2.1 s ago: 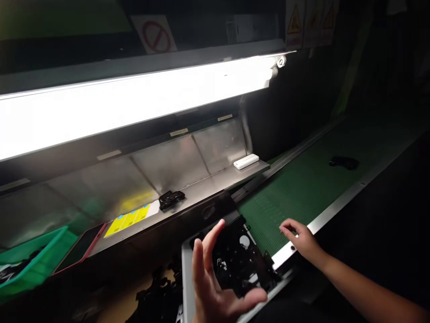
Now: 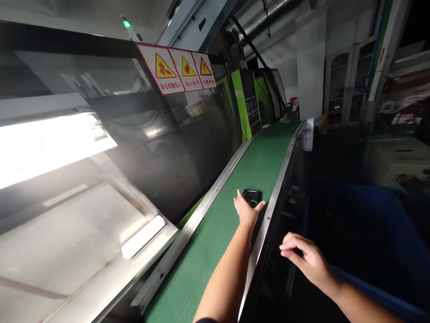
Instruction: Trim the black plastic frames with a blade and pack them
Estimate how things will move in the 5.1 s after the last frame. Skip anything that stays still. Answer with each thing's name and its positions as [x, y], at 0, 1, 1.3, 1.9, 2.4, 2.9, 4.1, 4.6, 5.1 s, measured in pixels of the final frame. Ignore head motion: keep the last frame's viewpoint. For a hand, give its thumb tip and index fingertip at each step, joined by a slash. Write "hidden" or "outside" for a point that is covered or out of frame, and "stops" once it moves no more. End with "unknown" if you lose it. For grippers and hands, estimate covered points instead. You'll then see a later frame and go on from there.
black plastic frame: [252, 196] outside outside hidden hidden hidden hidden hidden hidden
left hand: [264, 203]/[238, 192] outside outside unknown
right hand: [284, 252]/[283, 254] outside unknown

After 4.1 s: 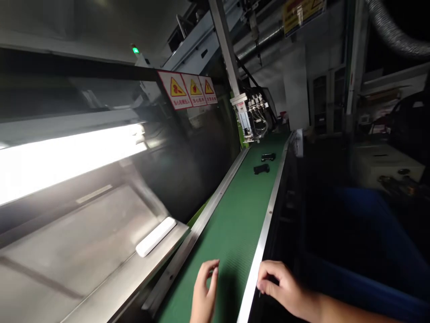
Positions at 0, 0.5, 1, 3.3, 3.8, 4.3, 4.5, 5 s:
black plastic frame: [268, 157] [268, 157] [268, 157] [268, 157] [266, 157] [245, 202] [222, 275] [215, 309]
small metal pin tool: hidden hidden [320, 233] [315, 241] [305, 241] [295, 241] [292, 241] hidden
left hand: [218, 269]/[221, 265] [262, 175]/[252, 172] [265, 175]/[249, 168] [258, 180]/[254, 179] [267, 159]/[258, 157] [249, 211]/[230, 197] [228, 287]/[202, 268] outside/[204, 319]

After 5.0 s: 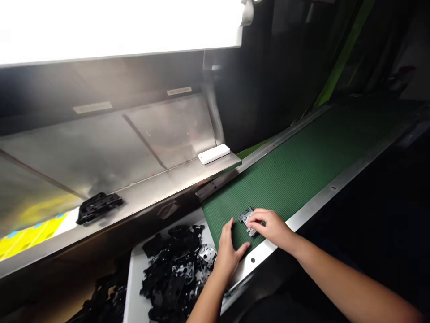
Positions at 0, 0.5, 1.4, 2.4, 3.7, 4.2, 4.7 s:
left hand: [245, 243]/[234, 220] [249, 241]/[244, 230] [248, 240]/[243, 229] [245, 241]/[233, 223] [85, 317]/[77, 301] outside outside
right hand: [249, 224]/[247, 229] [247, 222]/[247, 227] [245, 223]/[244, 229] [257, 215]/[257, 220] unknown

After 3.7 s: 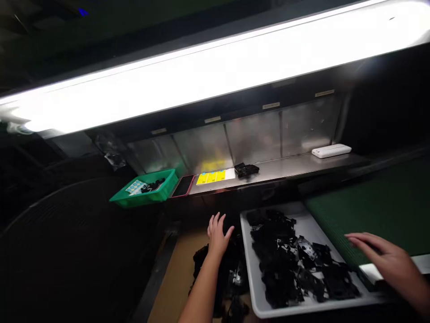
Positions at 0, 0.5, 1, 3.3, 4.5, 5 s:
black plastic frame: hidden hidden hidden outside outside [168, 320]
metal trimming blade: hidden hidden hidden outside [244, 312] [193, 290]
left hand: [230, 230]/[224, 219] [190, 319]/[188, 307] [198, 322]/[194, 310] outside outside/[210, 311] outside/[162, 293]

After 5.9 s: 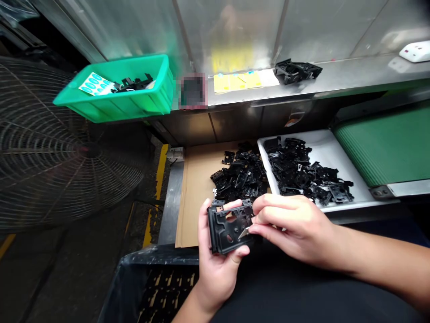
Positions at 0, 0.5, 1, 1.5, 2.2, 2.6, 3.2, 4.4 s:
black plastic frame: [231, 227] [257, 225] [280, 218] [313, 258] [292, 211] [303, 227] [315, 231] [346, 245]
metal trimming blade: [249, 230] [278, 225] [331, 224] [356, 227] [349, 203] [387, 246] [402, 236] [414, 224]
left hand: [243, 246]/[206, 203] [270, 244]/[223, 201] [310, 292]/[243, 198] [341, 310]/[269, 216] [285, 219]/[277, 195] [315, 260]/[263, 209] [335, 280]/[316, 254] [376, 283]/[295, 231]
right hand: [256, 232]/[262, 234] [287, 222]/[286, 224] [305, 239]/[297, 216] [340, 261]/[308, 209] [324, 222]/[315, 208] [347, 250]/[340, 236] [358, 246]/[353, 232] [401, 259]/[379, 236]

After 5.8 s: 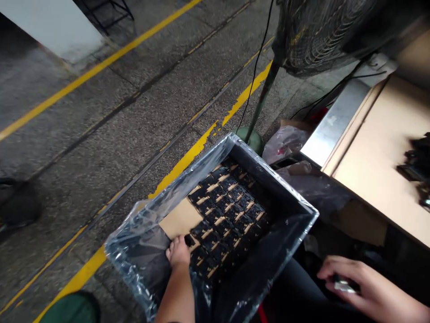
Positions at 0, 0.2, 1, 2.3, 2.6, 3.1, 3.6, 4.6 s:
metal trimming blade: hidden [349, 283] outside hidden hidden hidden hidden hidden
left hand: [192, 238]/[189, 236] [198, 236]/[197, 231] outside unknown

